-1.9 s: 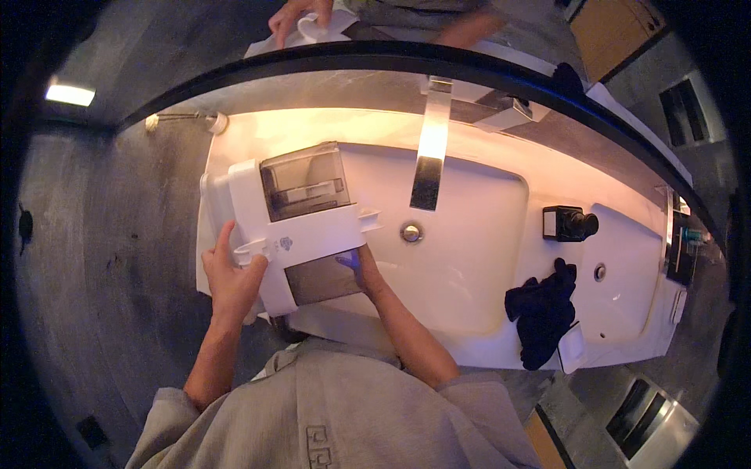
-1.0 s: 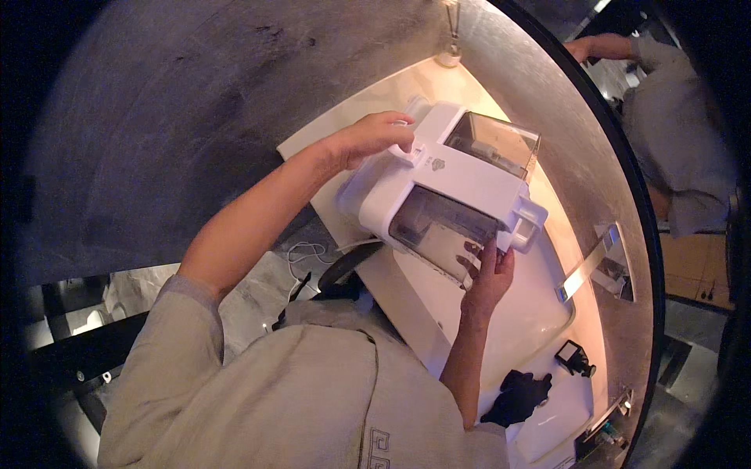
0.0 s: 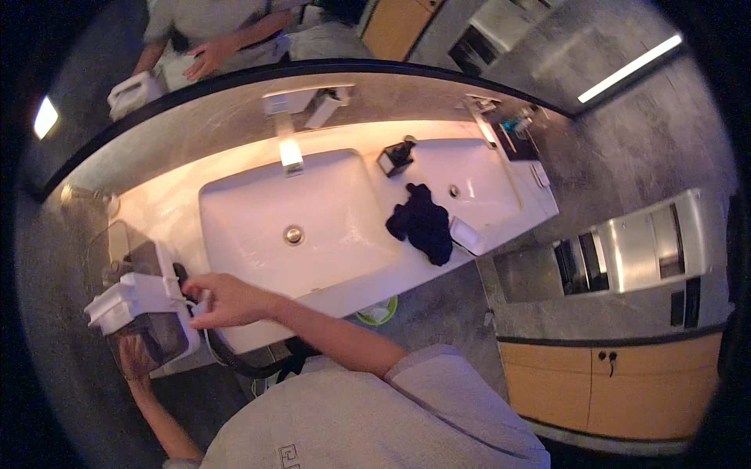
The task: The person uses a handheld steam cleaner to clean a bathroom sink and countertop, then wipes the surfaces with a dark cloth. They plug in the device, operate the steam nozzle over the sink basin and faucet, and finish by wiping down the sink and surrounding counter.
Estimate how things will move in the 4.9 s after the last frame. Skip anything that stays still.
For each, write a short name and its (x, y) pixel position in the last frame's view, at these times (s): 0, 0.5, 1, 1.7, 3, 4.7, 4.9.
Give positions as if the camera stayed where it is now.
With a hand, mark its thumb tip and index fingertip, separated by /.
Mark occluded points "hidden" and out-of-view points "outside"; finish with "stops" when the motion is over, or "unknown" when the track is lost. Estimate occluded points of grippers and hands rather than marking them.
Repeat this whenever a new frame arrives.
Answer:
white plastic tank lid: (466, 234) (471, 234) (489, 207) (244, 304) (131, 359) (136, 342) (135, 328)
left hand: (122, 341)/(128, 332) (137, 380)/(129, 382) (238, 362)/(213, 363) (252, 312)/(224, 291) (150, 386)/(121, 367) (122, 359)/(111, 346) (117, 365)/(105, 351)
right hand: (195, 321)/(187, 287) (454, 246)/(457, 237) (497, 215)/(487, 209) (279, 294)/(258, 281) (156, 367)/(156, 357) (159, 341)/(168, 327) (151, 328)/(158, 318)

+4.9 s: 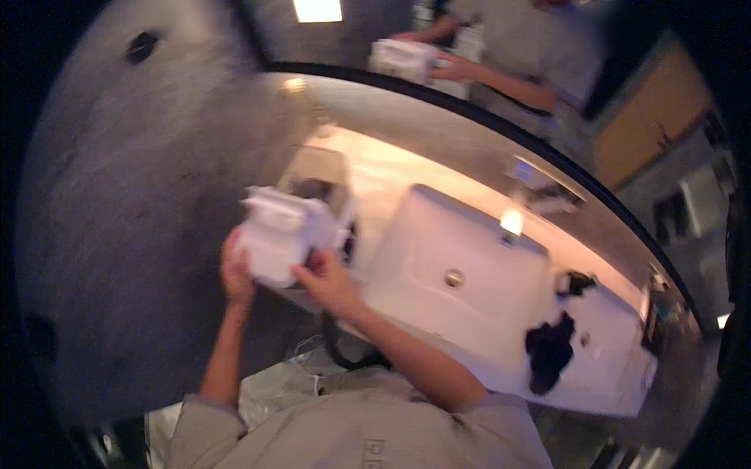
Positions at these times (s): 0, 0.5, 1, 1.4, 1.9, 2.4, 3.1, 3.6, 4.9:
white plastic tank lid: (275, 249) (263, 259) stops
white plastic tank lid with label: (652, 360) (652, 360) (652, 360) (644, 348) (611, 322) (601, 328) (601, 321) (616, 342) (596, 329)
right hand: (294, 264)/(304, 260) (561, 341)/(567, 330) (636, 372)/(642, 369) (630, 362)/(629, 362) (637, 296)/(636, 293) (641, 287)/(640, 281) (644, 285)/(639, 282) (632, 293)/(625, 295) (595, 340)/(593, 325)

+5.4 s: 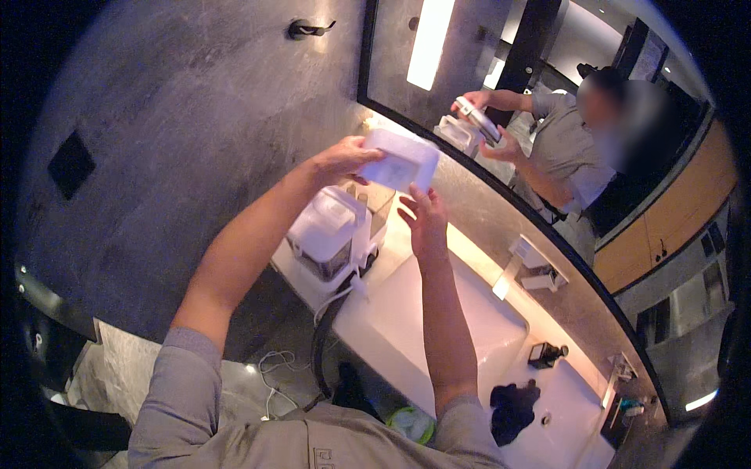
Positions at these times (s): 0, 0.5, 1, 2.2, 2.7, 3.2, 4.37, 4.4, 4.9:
white plastic tank lid with label: (398, 161) (362, 189) (359, 192) (369, 193) stops
dark cloth: (514, 409) (514, 409) (514, 409) (515, 413) (565, 431) (557, 417) (556, 420) (556, 420) (588, 419)
chrome faucet lever: (625, 371) (625, 371) (625, 371) (625, 371) (625, 371) (619, 385) (626, 390) stops
left hand: (385, 152)/(386, 153) (344, 185)/(337, 191) (344, 190)/(337, 197) (425, 411)/(445, 373) (573, 414)/(575, 417) (562, 411)/(560, 406) (557, 403)/(556, 407) (559, 404)/(558, 407) (575, 408)/(579, 399)
right hand: (415, 190)/(420, 184) (380, 199)/(394, 190) (379, 192)/(386, 192) (520, 415)/(529, 413) (598, 425)/(598, 417) (612, 382)/(611, 379) (571, 401)/(569, 403) (573, 400)/(571, 403) (606, 414)/(602, 417)

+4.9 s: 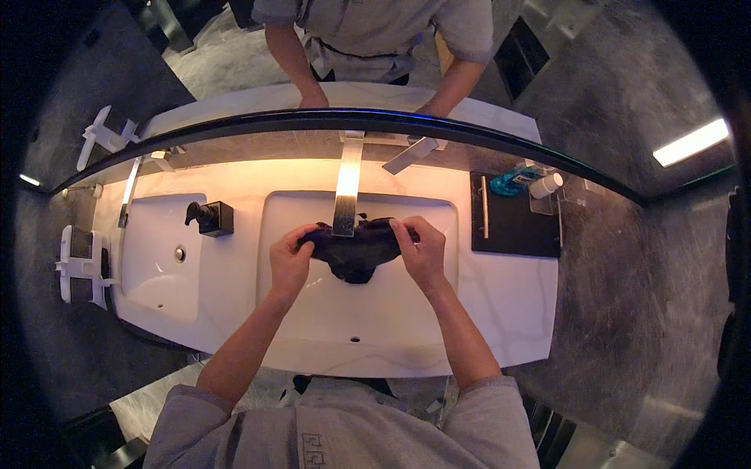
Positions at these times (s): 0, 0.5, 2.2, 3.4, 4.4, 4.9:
dark cloth: (356, 247) (383, 253) (348, 258) (340, 259) (357, 283) (344, 310)
left hand: (315, 243)/(316, 224) (361, 283)/(360, 242) (319, 264)/(333, 257) (335, 251)/(348, 249) (371, 296)/(356, 280) (349, 296)/(376, 303)
right hand: (398, 222)/(402, 229) (426, 218)/(402, 225) (387, 228)/(359, 226) (384, 200)/(383, 197) (357, 265)/(363, 263) (355, 289)/(358, 267)

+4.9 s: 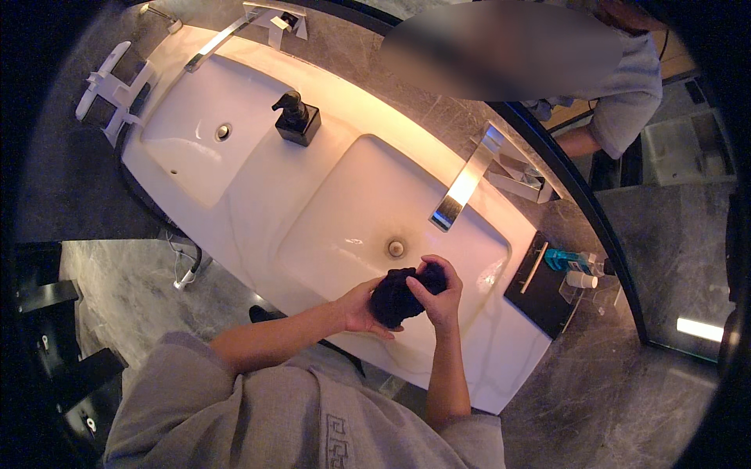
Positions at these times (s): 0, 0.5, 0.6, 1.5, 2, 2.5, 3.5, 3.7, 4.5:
dark cloth: (404, 294) (400, 234) (399, 230) (413, 240) (426, 263) (401, 210) (414, 236) (417, 231) (413, 243)
left hand: (389, 275)/(408, 295) (390, 226)/(399, 241) (386, 219)/(395, 236) (404, 202)/(414, 212) (413, 215)/(423, 222) (420, 203)/(417, 197) (383, 201)/(394, 182) (395, 177)/(399, 156) (407, 205)/(406, 214)
right hand: (412, 277)/(425, 258) (506, 181)/(508, 179) (510, 180)/(508, 179) (441, 226)/(441, 221) (409, 217)/(412, 226) (415, 241)/(411, 234) (459, 239)/(462, 224) (460, 249)/(464, 225) (423, 238)/(432, 223)

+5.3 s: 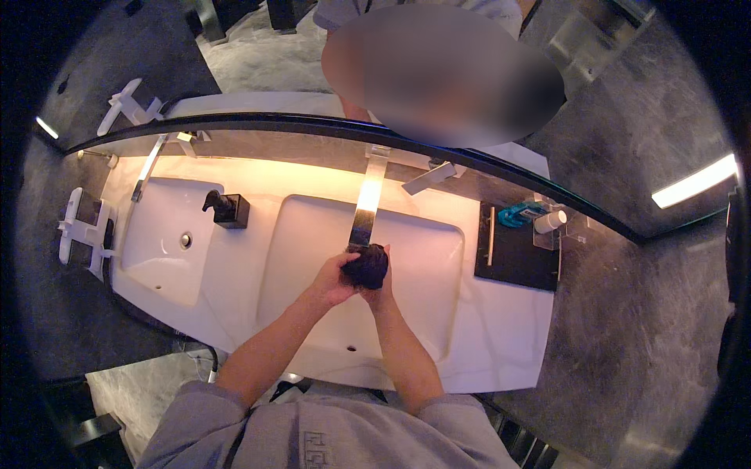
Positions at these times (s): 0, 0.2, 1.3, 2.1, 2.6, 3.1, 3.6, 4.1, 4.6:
dark cloth: (366, 266) (353, 270) (353, 269) (360, 256) (372, 243) (363, 249) (370, 245) (367, 246) (367, 287)
left hand: (354, 254)/(366, 250) (361, 274)/(364, 267) (359, 260)/(369, 266) (362, 246)/(366, 255) (367, 225)/(378, 235) (360, 230)/(367, 237) (366, 228)/(369, 233) (362, 228)/(367, 235) (343, 282)/(367, 285)
right hand: (389, 247)/(360, 245) (371, 234)/(351, 241) (351, 232)/(349, 231) (372, 218)/(365, 224) (406, 212)/(411, 209) (407, 199)/(412, 193) (408, 197)/(412, 191) (400, 184)/(406, 185) (405, 263)/(379, 262)

